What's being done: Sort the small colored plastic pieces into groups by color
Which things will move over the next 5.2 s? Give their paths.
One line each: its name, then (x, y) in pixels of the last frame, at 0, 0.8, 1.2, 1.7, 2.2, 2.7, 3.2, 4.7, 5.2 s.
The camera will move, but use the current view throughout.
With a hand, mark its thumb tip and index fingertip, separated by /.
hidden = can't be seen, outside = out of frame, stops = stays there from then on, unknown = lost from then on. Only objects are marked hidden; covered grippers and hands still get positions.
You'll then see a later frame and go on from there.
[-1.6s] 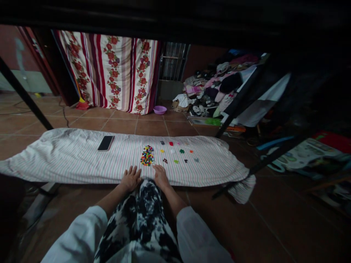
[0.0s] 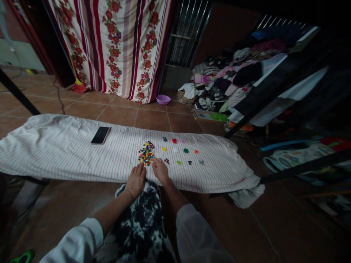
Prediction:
small yellow plastic piece: hidden (151, 163) (156, 161) (161, 156) (167, 148) (165, 147) hidden hidden hidden
left hand: (143, 176)/(146, 169) (141, 170)/(144, 168) (142, 168)/(144, 167) (140, 165)/(140, 160) (140, 164)/(136, 158) stops
right hand: (154, 163)/(151, 160) (152, 164)/(150, 162) (157, 163)/(155, 161) (161, 158)/(159, 156) (170, 150)/(166, 148) (169, 151)/(164, 147) (158, 150)/(155, 149) (171, 151)/(166, 149) (170, 151)/(166, 148)

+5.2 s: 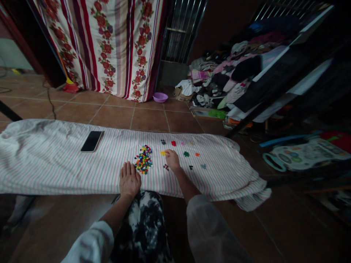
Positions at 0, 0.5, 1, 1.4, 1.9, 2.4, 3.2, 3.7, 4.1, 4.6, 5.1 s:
small yellow plastic piece: hidden hidden hidden hidden hidden hidden (145, 149) (143, 149) (143, 148) (143, 149) (166, 148)
right hand: (169, 155)/(165, 152) (154, 165)/(151, 163) (151, 162)/(146, 159) (148, 161)/(141, 156) (146, 162)/(139, 158) (147, 159)/(141, 155) (148, 150)/(143, 149) (147, 148)/(143, 149) (145, 149)/(143, 149) (144, 149)/(142, 148) (167, 148)/(165, 147)

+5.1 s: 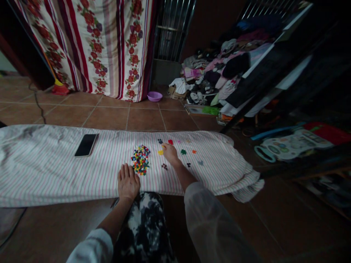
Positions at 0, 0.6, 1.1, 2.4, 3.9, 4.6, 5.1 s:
small yellow plastic piece: hidden hidden hidden (144, 148) (162, 150) (160, 151) hidden
right hand: (164, 147)/(162, 146) (164, 155)/(162, 151) (159, 155)/(159, 151) (144, 146)/(143, 149) (164, 150)/(161, 150) (159, 153)/(157, 150) (160, 154)/(156, 153)

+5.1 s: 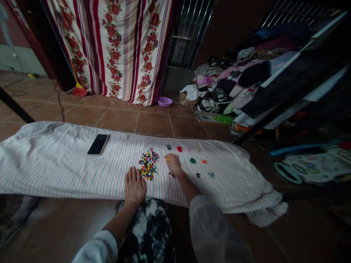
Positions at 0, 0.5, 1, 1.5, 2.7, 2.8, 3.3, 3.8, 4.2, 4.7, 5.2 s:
small yellow plastic piece: hidden hidden hidden hidden (147, 151) (147, 150) (148, 150) (170, 155) (170, 157) hidden hidden
right hand: (168, 160)/(164, 159) (161, 158)/(158, 157) (149, 159)/(145, 158) (150, 157)/(146, 158) (147, 151)/(146, 151) (147, 151)/(146, 151) (148, 151)/(147, 150) (172, 155)/(168, 154) (173, 159)/(168, 156) (165, 160)/(165, 155) (166, 159)/(165, 156)

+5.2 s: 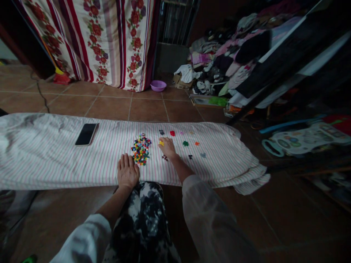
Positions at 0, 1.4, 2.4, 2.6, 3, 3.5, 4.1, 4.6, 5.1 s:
left hand: (135, 165)/(130, 156) (135, 165)/(130, 156) (135, 165)/(130, 156) (135, 165)/(130, 156) (135, 165)/(130, 156) (135, 165)/(130, 156) (140, 167)/(130, 157) (143, 166)/(130, 153) (144, 167)/(131, 154)
right hand: (159, 144)/(158, 141) (163, 146)/(161, 141) (159, 145)/(159, 142) (160, 145)/(159, 141) (161, 144)/(160, 140) (152, 151)/(148, 149) (147, 155)/(141, 154) (148, 158)/(141, 157) (146, 153)/(140, 149)

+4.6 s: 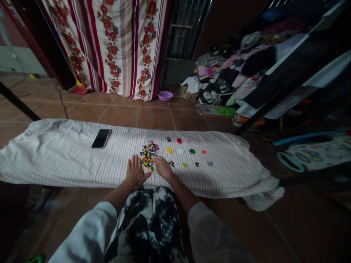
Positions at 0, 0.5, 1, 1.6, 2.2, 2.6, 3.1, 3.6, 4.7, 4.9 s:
small yellow plastic piece: hidden hidden hidden hidden (153, 156) (170, 154) (170, 152) hidden hidden hidden
right hand: (155, 163)/(149, 162) (154, 159)/(148, 154) (149, 156)/(147, 154) (148, 155)/(146, 155) (153, 156)/(153, 156) (170, 155)/(169, 153) (173, 155)/(170, 152) unknown

